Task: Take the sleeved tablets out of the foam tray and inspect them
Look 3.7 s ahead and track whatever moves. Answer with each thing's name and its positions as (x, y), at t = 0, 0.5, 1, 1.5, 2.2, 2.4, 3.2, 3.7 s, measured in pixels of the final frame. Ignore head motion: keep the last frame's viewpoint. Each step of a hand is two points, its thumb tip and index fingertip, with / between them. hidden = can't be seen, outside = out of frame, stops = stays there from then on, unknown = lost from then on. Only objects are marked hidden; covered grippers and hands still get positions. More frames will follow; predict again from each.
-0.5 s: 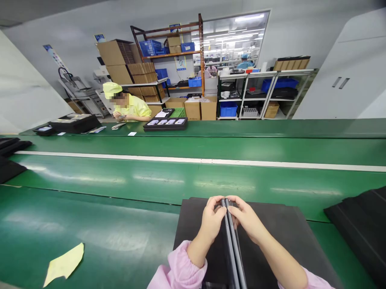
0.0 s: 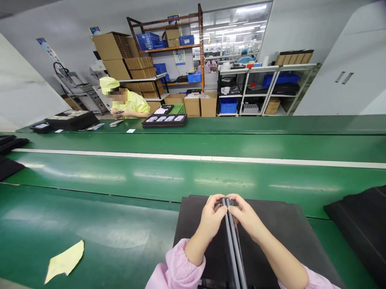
pair of sleeved tablets: (233, 244) (234, 246) (235, 249) (236, 251) (240, 260) (241, 264) (248, 274) outside
left hand: (225, 209)/(226, 200) (225, 208)/(226, 199) (228, 213)/(227, 199) (228, 218)/(228, 199) (231, 224)/(228, 197) (232, 224)/(231, 196) outside/(246, 261) (242, 240)/(251, 231)
right hand: (227, 208)/(225, 201) (228, 207)/(225, 200) (229, 212)/(225, 200) (230, 217)/(226, 201) (233, 223)/(228, 198) (234, 223)/(228, 198) (260, 268)/(256, 236) (242, 220)/(237, 199)

